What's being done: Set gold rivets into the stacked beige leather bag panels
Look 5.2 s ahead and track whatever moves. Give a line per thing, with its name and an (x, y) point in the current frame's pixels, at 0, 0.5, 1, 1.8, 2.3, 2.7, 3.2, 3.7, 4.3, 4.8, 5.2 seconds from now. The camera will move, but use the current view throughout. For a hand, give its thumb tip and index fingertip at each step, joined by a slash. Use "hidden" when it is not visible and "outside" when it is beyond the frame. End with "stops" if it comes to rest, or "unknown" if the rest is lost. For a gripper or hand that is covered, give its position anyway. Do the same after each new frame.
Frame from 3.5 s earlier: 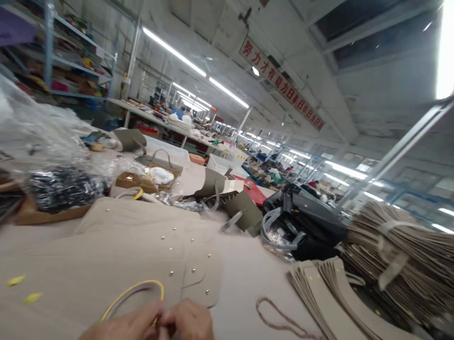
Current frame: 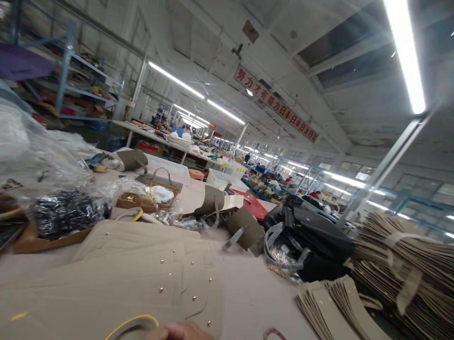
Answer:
yellow tape roll: hidden hidden outside outside outside (106, 335) (113, 326) (115, 330) outside outside outside

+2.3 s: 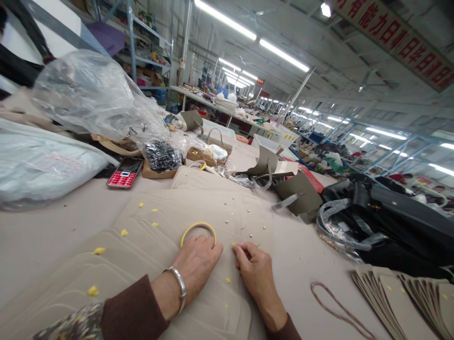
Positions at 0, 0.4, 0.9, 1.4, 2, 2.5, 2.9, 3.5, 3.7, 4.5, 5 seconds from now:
yellow tape roll: (199, 242) (197, 234) (200, 231) (203, 234) (207, 241) (205, 239) (205, 242) (205, 244) (206, 245) (207, 249) (210, 244)
left hand: (205, 257)/(215, 260) (206, 247)/(212, 254) (205, 246)/(212, 251) (210, 247)/(221, 243) (216, 256)/(227, 243) (217, 252)/(218, 263) (216, 259)/(217, 266) (210, 263)/(216, 269) (210, 266)/(216, 270) (211, 270)/(216, 278) (222, 260)/(237, 240)
right hand: (237, 247)/(234, 255) (232, 263)/(229, 271) (232, 255)/(231, 260) (239, 240)/(237, 242) (229, 256)/(222, 259) (227, 251)/(226, 258) (232, 256)/(233, 262) (230, 265)/(230, 272) (232, 264)/(230, 274) (232, 264)/(226, 268) (239, 253)/(231, 251)

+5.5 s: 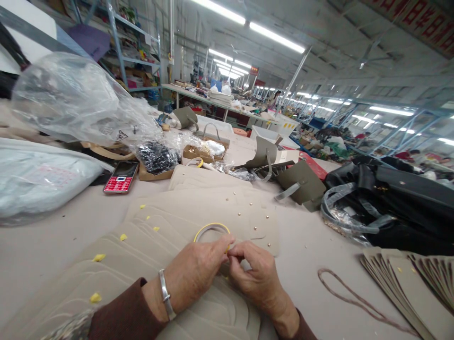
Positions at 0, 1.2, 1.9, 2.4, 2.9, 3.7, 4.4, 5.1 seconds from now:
yellow tape roll: (212, 241) (203, 240) (202, 241) (202, 242) (201, 241) (212, 242) (216, 242) (209, 236)
left hand: (223, 257)/(234, 245) (214, 257)/(219, 261) (214, 256)/(218, 261) (211, 256)/(218, 261) (212, 255)/(219, 259) (227, 255)/(237, 242) (228, 253)/(230, 262) (220, 253)/(224, 257)
right hand: (237, 256)/(230, 263) (237, 251)/(239, 258) (235, 251)/(237, 260) (239, 244)/(242, 244) (236, 250)/(233, 253) (236, 254)/(230, 258) (244, 240)/(244, 245) (242, 246)/(240, 253)

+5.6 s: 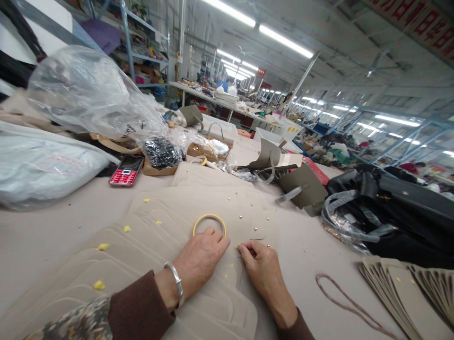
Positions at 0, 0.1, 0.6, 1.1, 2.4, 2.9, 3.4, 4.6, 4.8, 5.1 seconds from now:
left hand: (216, 248)/(222, 253) (216, 248)/(223, 254) (226, 249)/(239, 240) (227, 250)/(232, 251) (218, 249)/(222, 254) (218, 249)/(222, 255) (227, 246)/(237, 227) (213, 239)/(218, 244) (212, 240)/(218, 245) (213, 244)/(218, 247)
right hand: (242, 246)/(241, 255) (241, 244)/(239, 250) (243, 246)/(242, 261) (240, 251)/(233, 256) (242, 237)/(245, 233) (240, 239)/(236, 240) (238, 245)/(231, 239) (230, 239)/(229, 246) (230, 242)/(228, 250) (230, 245)/(230, 254)

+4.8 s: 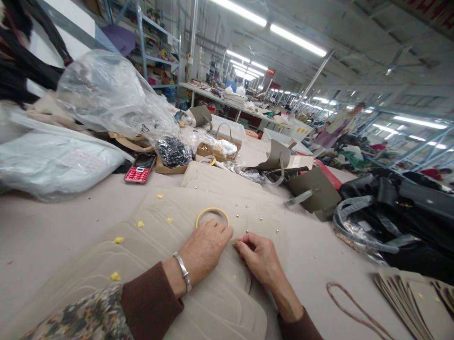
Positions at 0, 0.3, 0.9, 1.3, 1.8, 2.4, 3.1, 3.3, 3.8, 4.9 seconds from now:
left hand: (220, 240)/(226, 245) (221, 244)/(226, 248) (222, 244)/(226, 248) (217, 245)/(225, 249) (218, 236)/(229, 237) (229, 243)/(239, 234) (230, 240)/(231, 248) (222, 241)/(225, 246) (217, 241)/(225, 245) (228, 236)/(234, 233)
right hand: (238, 243)/(236, 250) (238, 246)/(238, 255) (238, 243)/(238, 236) (236, 247)/(231, 251) (237, 257)/(246, 276) (244, 244)/(236, 246) (246, 232)/(247, 239) (244, 233)/(243, 239) (243, 233)/(243, 226) (248, 237)/(241, 233)

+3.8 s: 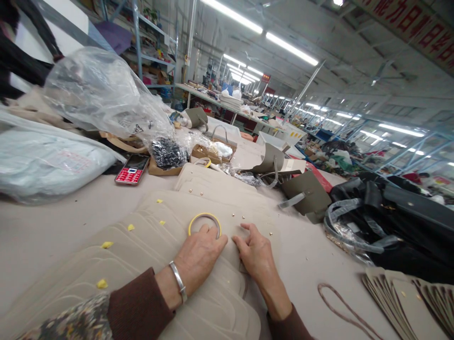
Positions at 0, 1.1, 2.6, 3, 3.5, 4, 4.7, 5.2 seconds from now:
yellow tape roll: (204, 230) (207, 228) (210, 221) (207, 226) (201, 234) (202, 236) (201, 236) (205, 227)
left hand: (212, 244)/(219, 248) (222, 239)/(228, 236) (217, 234)/(224, 236) (220, 236)/(222, 239) (206, 250)/(213, 253) (206, 253)/(216, 253) (207, 251)/(217, 251) (215, 241)/(222, 243)
right hand: (237, 236)/(237, 229) (242, 240)/(236, 236) (243, 232)/(240, 237) (243, 232)/(241, 237) (236, 253)/(238, 259) (230, 258)/(229, 267) (230, 255)/(227, 260) (230, 252)/(234, 271)

